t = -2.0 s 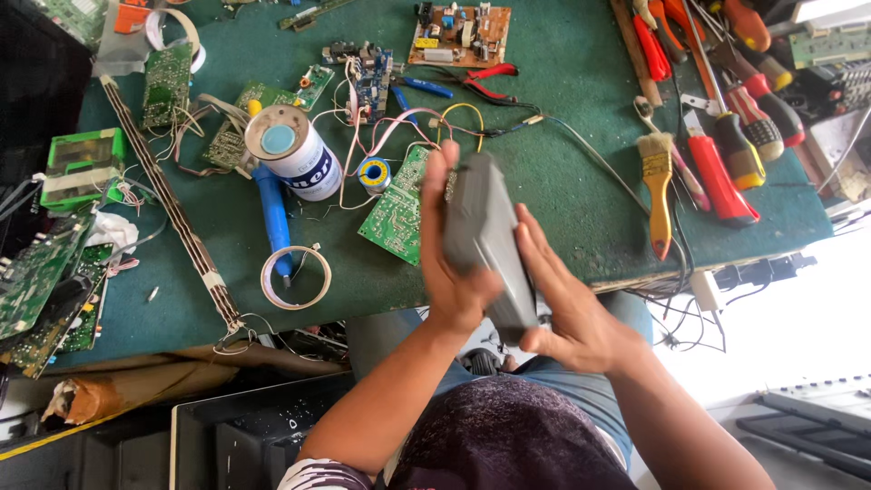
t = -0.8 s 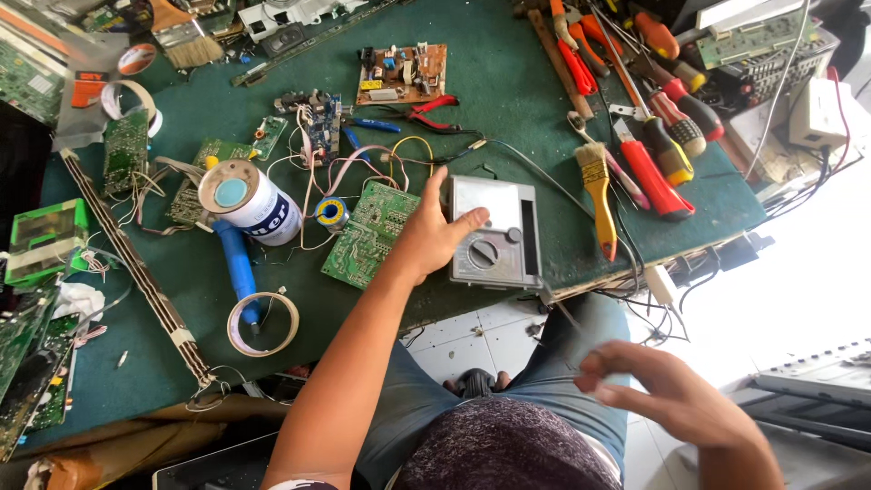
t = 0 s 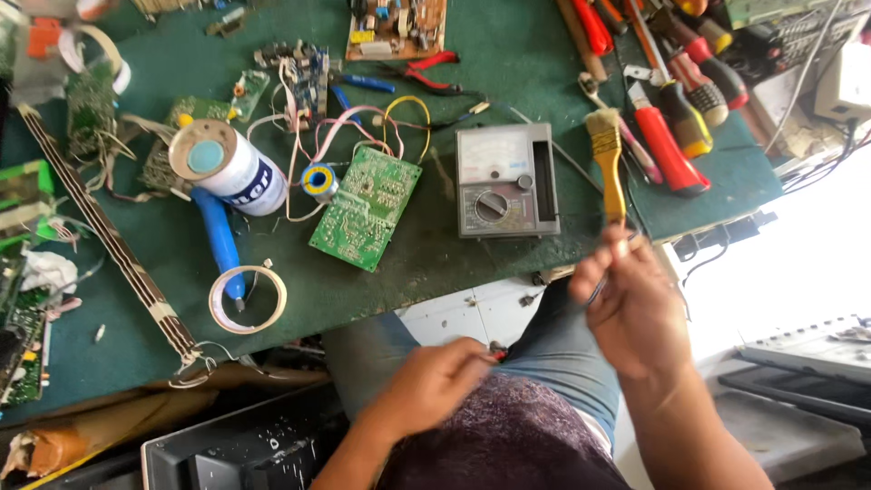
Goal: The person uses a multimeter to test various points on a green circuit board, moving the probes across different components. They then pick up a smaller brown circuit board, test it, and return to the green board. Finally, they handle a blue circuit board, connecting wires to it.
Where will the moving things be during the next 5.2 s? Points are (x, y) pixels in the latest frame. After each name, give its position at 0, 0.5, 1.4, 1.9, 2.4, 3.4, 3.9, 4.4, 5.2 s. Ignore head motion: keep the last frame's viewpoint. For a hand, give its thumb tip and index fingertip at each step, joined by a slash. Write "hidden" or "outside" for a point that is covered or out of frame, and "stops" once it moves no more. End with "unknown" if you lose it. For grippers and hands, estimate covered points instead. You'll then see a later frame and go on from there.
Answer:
green circuit board with brown component side: (365, 208) (365, 208) (365, 208) (365, 208) (365, 208) (365, 208) (365, 208) (365, 208) (403, 228)
red multimeter probe: (495, 354) (283, 405) (431, 357) (522, 327) (489, 323) (452, 331) (447, 329) (456, 259) (491, 242)
black multimeter probe: hidden hidden hidden (413, 361) (364, 323) (376, 332) (373, 333) (266, 277) (327, 281)
left hand: (484, 365)/(490, 364) (242, 420)/(261, 387) (458, 479)/(483, 466) (418, 353)/(421, 333) (388, 319)/(383, 306) (400, 321)/(393, 316) (397, 322)/(388, 317) (285, 246)/(281, 246) (351, 268)/(342, 262)
right hand: (613, 251)/(613, 239) (559, 263)/(550, 261) (446, 392)/(438, 388) (503, 320)/(487, 285) (469, 314)/(464, 301) (430, 322)/(425, 312) (429, 323)/(419, 311) (442, 263)/(438, 253) (480, 236)/(468, 233)

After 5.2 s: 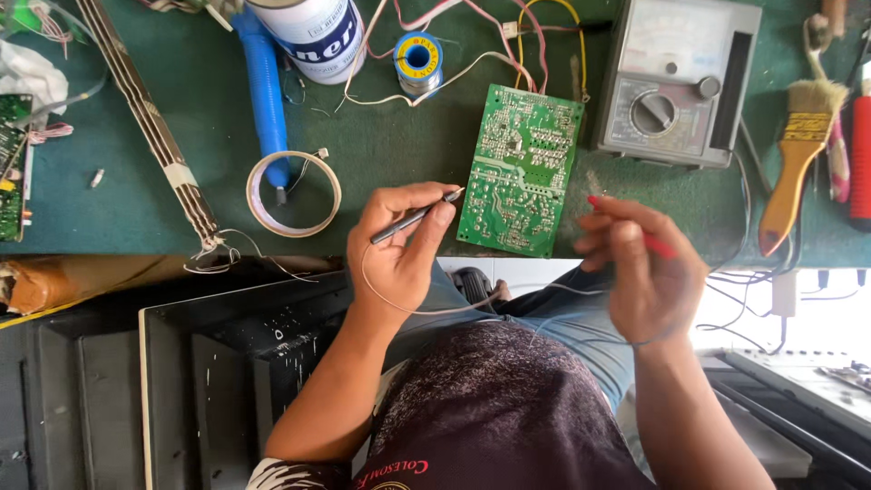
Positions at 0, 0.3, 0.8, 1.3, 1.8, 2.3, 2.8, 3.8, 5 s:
red multimeter probe: (634, 229) (615, 242) (634, 252) (625, 269) (595, 219) (582, 219) (580, 213) (583, 212) (578, 223)
black multimeter probe: (414, 216) (438, 233) (464, 211) (445, 210) (466, 214) (469, 213) stops
left hand: (448, 209)/(438, 197) (473, 228)/(463, 214) (489, 212)/(493, 197) (472, 206)/(472, 190) (495, 207)/(488, 197) (500, 206)/(494, 196) (502, 202)/(496, 194) (499, 208)/(500, 197) (508, 202)/(501, 194)
right hand: (626, 218)/(602, 204) (602, 239)/(588, 216) (612, 241)/(616, 240) (601, 255)/(599, 242) (569, 208)/(565, 197) (557, 208)/(555, 205) (554, 206)/(552, 203) (565, 206)/(557, 204) (554, 212)/(548, 210)

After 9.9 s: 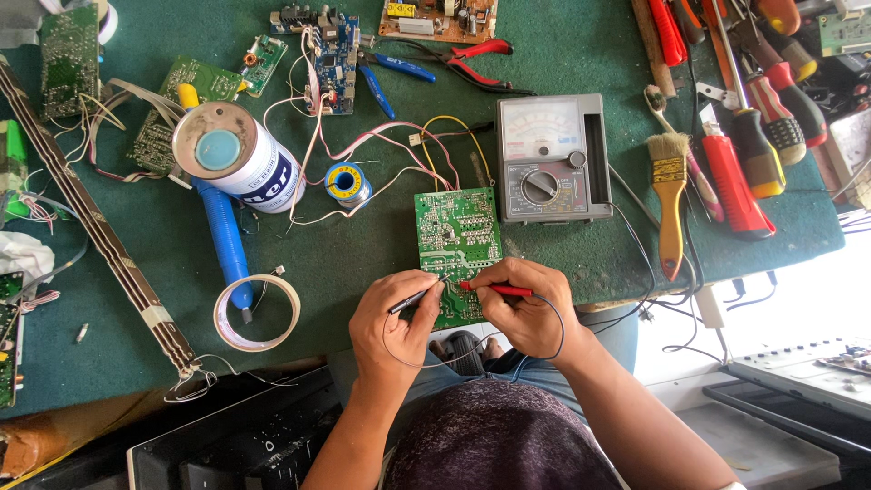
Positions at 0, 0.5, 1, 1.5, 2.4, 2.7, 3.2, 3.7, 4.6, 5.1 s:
green circuit board with brown component side: (460, 257) (460, 257) (460, 257) (460, 257) (460, 257) (460, 257) (461, 253) (458, 279) (445, 287) (431, 252)
red multimeter probe: (498, 287) (499, 288) (498, 288) (498, 288) (526, 291) (578, 323) (543, 320) (592, 338) (596, 300) (591, 294)
black multimeter probe: (415, 297) (415, 296) (415, 297) (414, 297) (405, 307) (431, 408) hidden hidden hidden hidden
left hand: (444, 283)/(438, 282) (441, 283)/(438, 283) (442, 283)/(436, 282) (441, 283)/(436, 282) (432, 295)/(426, 291) (464, 397)/(460, 384) (411, 244)/(411, 211) (383, 271)/(363, 230) (355, 318)/(337, 281) (337, 261)/(329, 253)
right hand: (480, 283)/(470, 284) (480, 283)/(470, 284) (478, 283)/(471, 282) (478, 285)/(472, 284) (502, 285)/(495, 289) (554, 323)/(556, 317) (508, 326)/(518, 309) (547, 349)/(570, 328) (555, 306)/(561, 288) (540, 270)/(538, 285)

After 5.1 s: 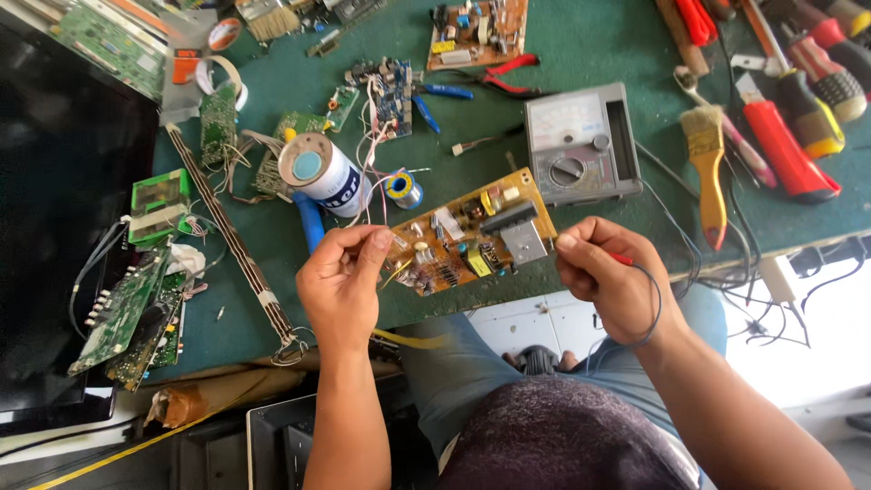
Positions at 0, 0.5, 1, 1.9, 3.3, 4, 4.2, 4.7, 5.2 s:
red multimeter probe: (615, 257) (619, 274) (621, 268) (591, 243) (601, 256) (581, 260) (579, 259) (575, 257) (567, 257)
left hand: (387, 234)/(382, 229) (395, 227)/(393, 218) (391, 228)/(389, 221) (394, 214)/(388, 212) (398, 215)/(395, 209) (400, 225)/(397, 217) (399, 226)/(393, 217) (395, 230)/(389, 221) (388, 233)/(382, 222)
right hand: (564, 240)/(564, 254) (564, 258)/(564, 273) (563, 254)/(563, 270) (544, 243)/(554, 257) (551, 244)/(559, 262) (525, 276)/(558, 247) (525, 282)/(554, 248) (544, 259)/(550, 245) (538, 257)/(544, 247)

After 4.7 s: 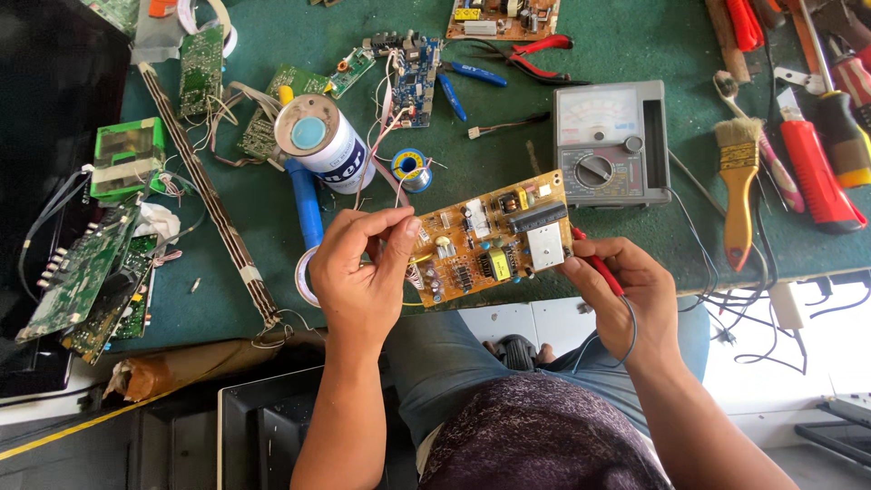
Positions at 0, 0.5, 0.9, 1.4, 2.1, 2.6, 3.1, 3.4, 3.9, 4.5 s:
green circuit board with brown component side: (489, 240) (480, 242) (492, 243) (513, 273) (501, 264) stops
red multimeter probe: (599, 264) (590, 263) (598, 248) (589, 240) (575, 228) (801, 372) (639, 331) (664, 340) (721, 360) (826, 398)
left hand: (414, 218)/(408, 207) (405, 221)/(400, 207) (418, 240)/(416, 227) (436, 296)/(442, 299) (437, 303)/(450, 310) (517, 379)/(515, 366) (552, 341)/(562, 323) (549, 369)/(563, 358) (495, 352)/(498, 339) (402, 411)/(423, 387)
right hand: (566, 262)/(573, 248) (559, 260)/(566, 248) (567, 251)/(577, 242) (570, 241)/(563, 245) (564, 226)/(555, 232) (752, 362)/(731, 335) (625, 329)/(616, 330) (665, 380)/(639, 379) (787, 408)/(793, 385) outside/(838, 404)

